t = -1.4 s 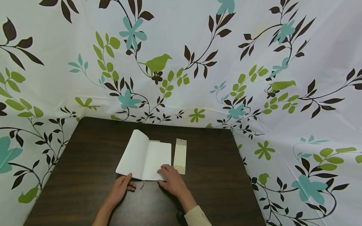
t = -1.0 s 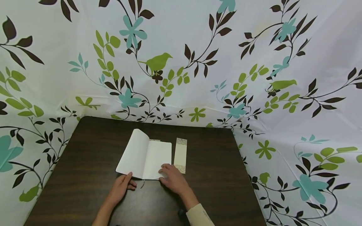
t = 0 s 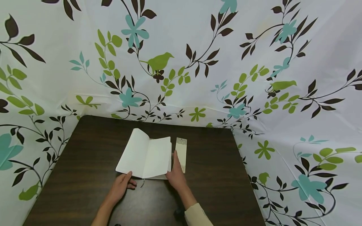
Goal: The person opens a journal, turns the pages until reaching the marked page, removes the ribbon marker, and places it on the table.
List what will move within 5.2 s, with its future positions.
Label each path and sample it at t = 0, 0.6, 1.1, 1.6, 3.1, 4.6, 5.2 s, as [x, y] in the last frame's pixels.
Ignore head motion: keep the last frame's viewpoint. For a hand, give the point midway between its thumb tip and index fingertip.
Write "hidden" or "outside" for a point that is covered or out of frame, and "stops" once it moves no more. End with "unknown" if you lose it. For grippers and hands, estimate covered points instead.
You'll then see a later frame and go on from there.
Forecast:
right hand: [166, 161] [142, 169] [134, 177] [134, 179] [156, 175] [149, 171] [138, 177]

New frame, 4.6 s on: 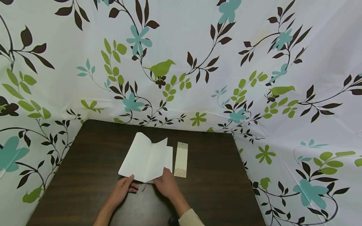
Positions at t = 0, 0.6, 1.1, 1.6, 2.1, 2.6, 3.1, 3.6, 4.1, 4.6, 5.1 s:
right hand: [150, 174] [139, 180] [137, 183] [139, 182] [152, 180] [154, 180] [157, 182] [157, 182] [161, 180] [165, 169] [153, 170]

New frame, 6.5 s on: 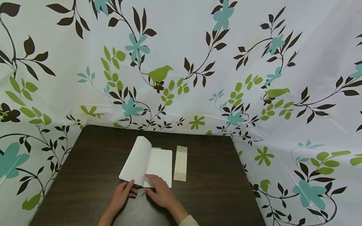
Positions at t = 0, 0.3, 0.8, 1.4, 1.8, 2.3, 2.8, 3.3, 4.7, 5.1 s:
right hand: [142, 185] [151, 182] [158, 182] [158, 186] [159, 186] [164, 177] [161, 171] [141, 181] [153, 184] [154, 184]

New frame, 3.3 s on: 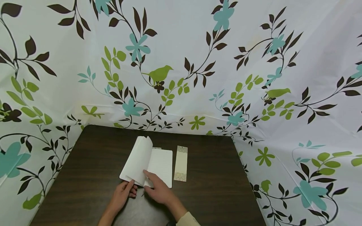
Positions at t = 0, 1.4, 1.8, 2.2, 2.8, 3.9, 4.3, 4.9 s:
right hand: [141, 181] [153, 184] [154, 184] [159, 182] [158, 169] [137, 188] [142, 187] [154, 183]

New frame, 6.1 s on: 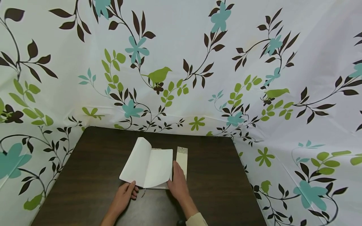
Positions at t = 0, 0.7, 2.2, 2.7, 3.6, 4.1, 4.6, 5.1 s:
right hand: [168, 172] [153, 175] [134, 186] [146, 182] [154, 184] [157, 185] [164, 181] [167, 172]

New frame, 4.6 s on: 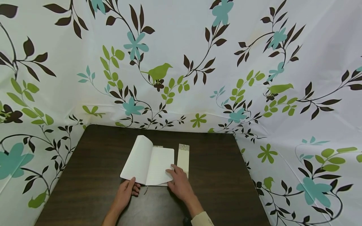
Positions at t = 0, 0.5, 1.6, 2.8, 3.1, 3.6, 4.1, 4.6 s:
right hand: [166, 178] [168, 170] [139, 182] [157, 183] [160, 184] [161, 185] [168, 180] [159, 176]

